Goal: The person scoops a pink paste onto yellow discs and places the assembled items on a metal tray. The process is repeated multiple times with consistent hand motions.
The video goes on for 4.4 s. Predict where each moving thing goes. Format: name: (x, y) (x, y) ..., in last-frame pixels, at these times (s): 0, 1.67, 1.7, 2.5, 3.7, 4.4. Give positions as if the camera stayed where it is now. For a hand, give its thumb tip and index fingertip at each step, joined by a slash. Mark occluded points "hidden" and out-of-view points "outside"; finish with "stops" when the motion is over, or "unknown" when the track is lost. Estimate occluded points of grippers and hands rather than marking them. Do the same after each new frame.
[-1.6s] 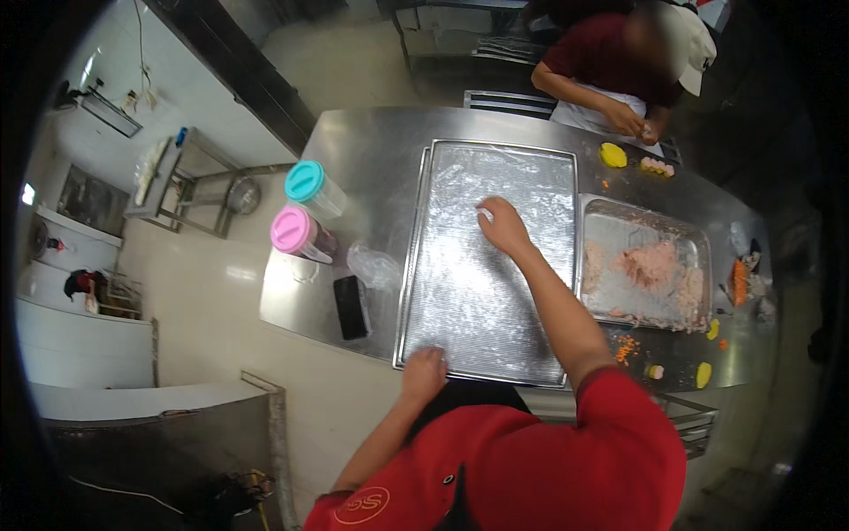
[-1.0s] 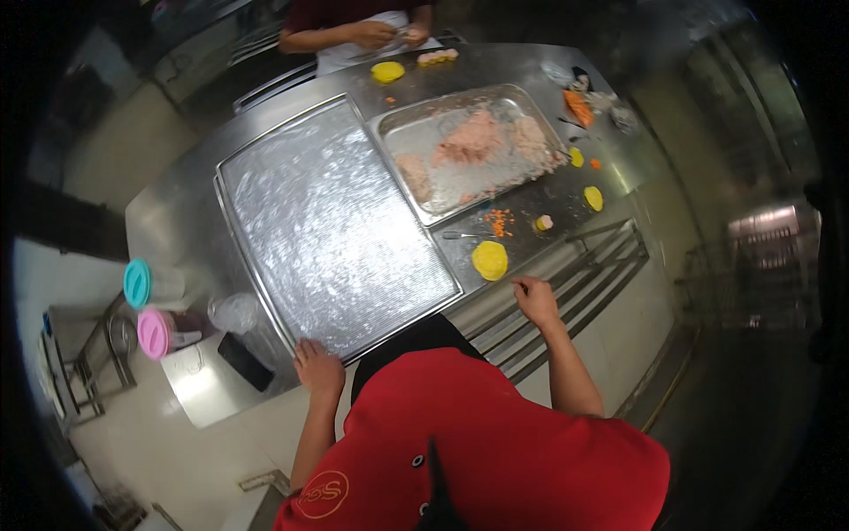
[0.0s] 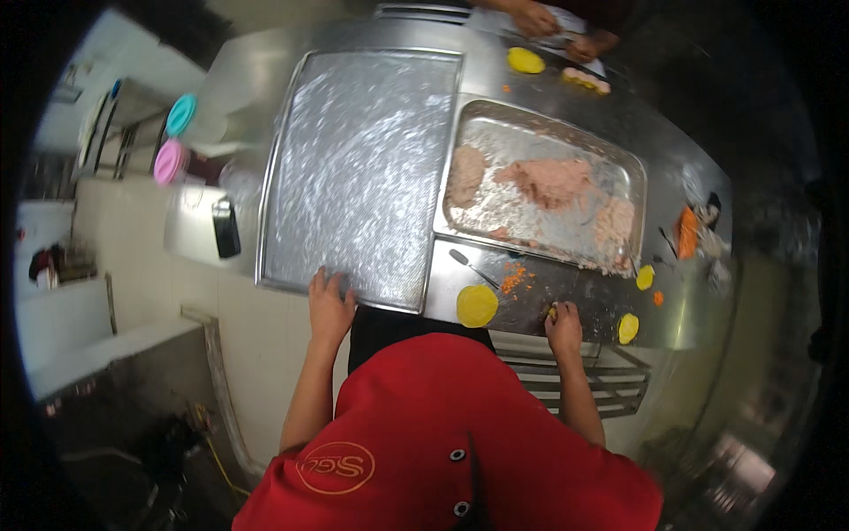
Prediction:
yellow-wrapped dumpling with pink filling: (553, 313) (409, 299) stops
small metal spatula: (472, 268) (472, 268) (472, 268) (472, 268) (469, 253) (543, 296)
left hand: (349, 291)/(337, 275) (412, 333)/(410, 341) (417, 332)/(417, 341) (408, 323)/(398, 328) (476, 325)/(478, 312) (478, 314)/(480, 302)
right hand: (550, 319)/(555, 304) (536, 292)/(530, 282) (540, 294)/(534, 285) (540, 290)/(534, 278) (480, 261)/(487, 256) (539, 300)/(540, 299)

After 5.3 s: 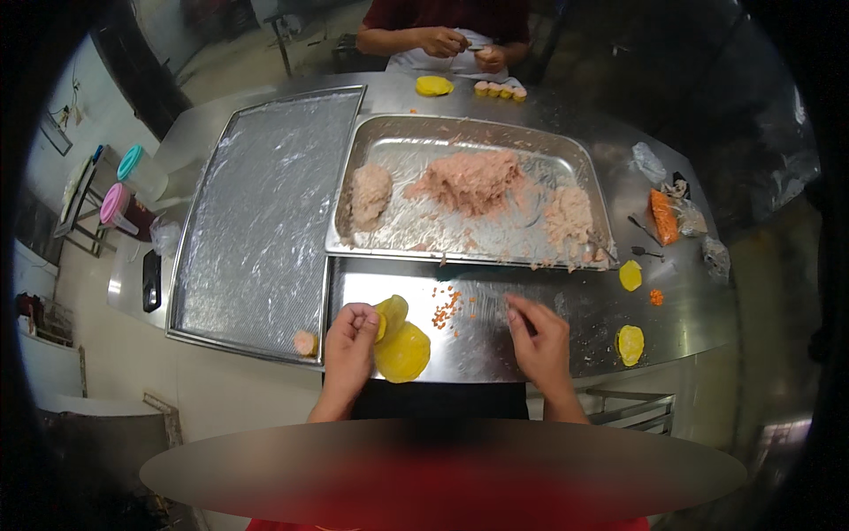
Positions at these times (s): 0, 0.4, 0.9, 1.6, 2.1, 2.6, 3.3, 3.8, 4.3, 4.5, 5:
small metal spatula: (508, 305) (491, 197) (512, 206) (484, 215) (435, 275) (450, 314) (453, 334) (442, 354) (446, 357) (457, 345) (466, 358)
yellow dumpling wrapper: (389, 319) (422, 320) (424, 330) (422, 326) (423, 293) (429, 308) (415, 337) (426, 363) (424, 366) (416, 363) (428, 366)
left hand: (372, 315)/(377, 312) (407, 311)/(419, 303) (405, 322)/(422, 314) (402, 318)/(421, 310) (390, 287)/(417, 268) (414, 327)/(420, 280) (436, 348)/(428, 325) (444, 367)/(444, 346) (445, 370)/(436, 359) (441, 363)/(432, 358) (447, 369)/(449, 346)
right hand: (512, 312)/(508, 295) (511, 213)/(496, 196) (513, 225)/(500, 214) (493, 222)/(486, 219) (451, 305)/(445, 283) (474, 339)/(458, 316) (490, 350)/(474, 334) (446, 347)/(469, 345) (447, 357)/(469, 350) (452, 343)/(476, 342) (460, 356)/(483, 354)

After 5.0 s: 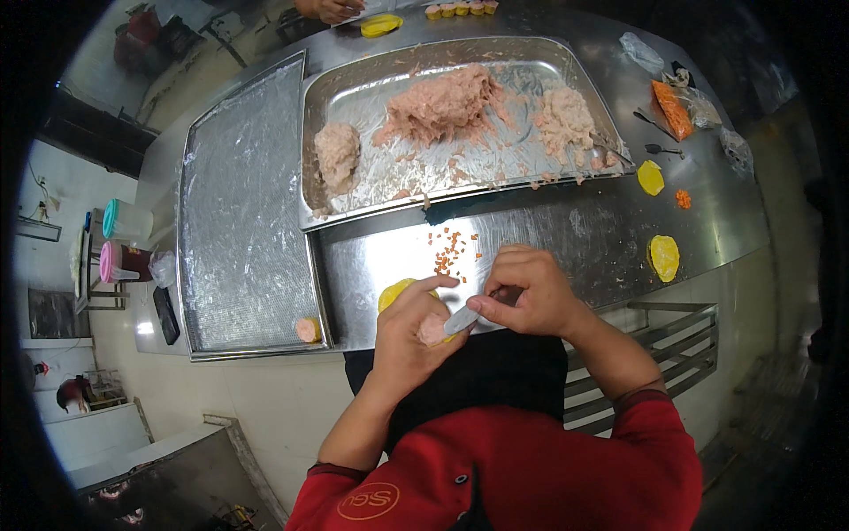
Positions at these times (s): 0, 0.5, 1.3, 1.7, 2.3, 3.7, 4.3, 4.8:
small metal spatula: (471, 313) (448, 320) (469, 294) (444, 324) (446, 306) (411, 280) (435, 311) (470, 286)
yellow dumpling wrapper: (434, 328) (437, 331) (424, 316) (429, 331) (427, 327) (397, 299) (421, 322) (422, 314)
left hand: (460, 324)/(454, 300) (456, 324)/(444, 318) (456, 318)/(437, 304) (453, 331)/(442, 325) (452, 323)/(437, 307) (426, 297)/(414, 290) (448, 320)/(435, 310) (450, 320)/(433, 291)
right hand: (469, 309)/(495, 300) (453, 318)/(478, 309) (467, 290)/(489, 293) (447, 318)/(464, 308) (448, 290)/(468, 293) (446, 276)/(404, 265) (475, 301)/(437, 303) (478, 289)/(462, 275)

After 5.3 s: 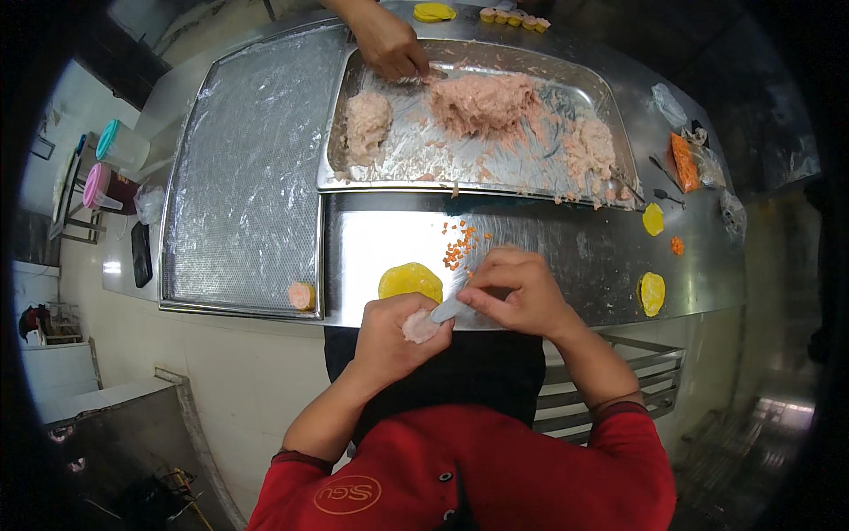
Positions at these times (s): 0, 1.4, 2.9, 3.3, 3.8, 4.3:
small metal spatula: (458, 304) (455, 303) (483, 278) (485, 294) (477, 285) (457, 312)
yellow dumpling wrapper: (421, 327) (424, 327) (437, 305) (435, 311) (432, 312) (436, 322)
left hand: (452, 328)/(440, 318) (450, 326)/(437, 318) (470, 311)/(455, 298) (467, 315)/(455, 304) (464, 318)/(452, 295) (459, 322)/(446, 312)
right hand: (459, 305)/(462, 295) (456, 297)/(469, 289) (496, 288)/(488, 270) (493, 300)/(478, 284) (497, 296)/(481, 282) (466, 302)/(477, 292)

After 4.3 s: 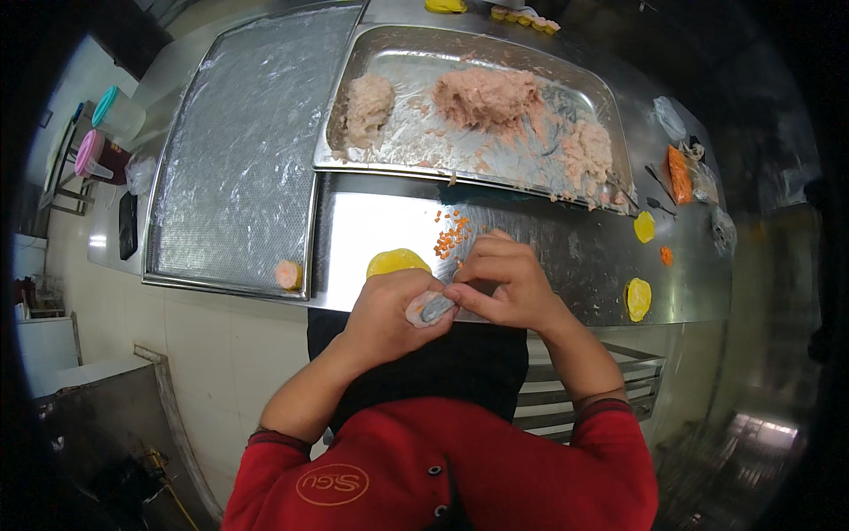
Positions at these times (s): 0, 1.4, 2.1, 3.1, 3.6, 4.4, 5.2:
small metal spatula: (446, 301) (517, 266) (525, 261) (525, 257) (498, 267) hidden (516, 146)
yellow dumpling wrapper: (426, 309) (258, 245) (264, 248) (260, 276) stops
yellow dumpling wrapper: (398, 264) (398, 264) (398, 264) (398, 264) (407, 280) (375, 270) (396, 282)
left hand: (447, 311)/(435, 300) (270, 254)/(266, 237) (270, 259)/(268, 239) (282, 292)/(274, 256) (410, 298)/(405, 293) (354, 261)/(370, 247) (385, 275)/(396, 262)
right hand: (456, 291)/(468, 282) (520, 260)/(525, 267) (530, 255)/(534, 269) (525, 260)/(527, 259) (507, 277)/(507, 269) (529, 99)/(523, 85) (525, 161)/(510, 149)

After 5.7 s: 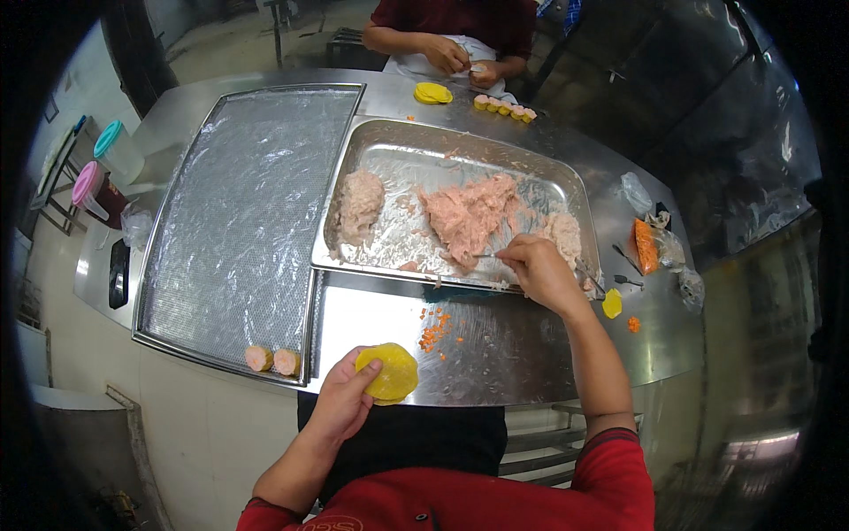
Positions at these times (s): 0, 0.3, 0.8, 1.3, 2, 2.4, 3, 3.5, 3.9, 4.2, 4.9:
small metal spatula: (491, 255) (485, 250) (498, 264) (493, 270) (442, 334) (458, 351) (457, 373) (446, 377) (442, 395) (479, 381) (453, 391)
yellow dumpling wrapper: (386, 372) (387, 372) (387, 371) (394, 369) (419, 329) (431, 352) (390, 376) (414, 381) (413, 404) stops
left hand: (375, 360)/(385, 351) (375, 359)/(384, 352) (375, 358)/(384, 351) (382, 357)/(395, 349) (376, 322)/(412, 303) (418, 384)/(416, 323) (421, 390)/(410, 364) (438, 406)/(428, 365) (426, 415)/(430, 387) (425, 404)/(419, 383) (434, 414)/(423, 397)
right hand: (506, 261)/(497, 252) (499, 260)/(491, 250) (515, 265)/(507, 261) (507, 270)/(501, 267) (460, 356)/(450, 337) (472, 370)/(461, 353) (491, 393)/(471, 371) (475, 396)/(459, 379) (461, 406)/(456, 392) (494, 384)/(507, 380) (458, 388)/(477, 383)

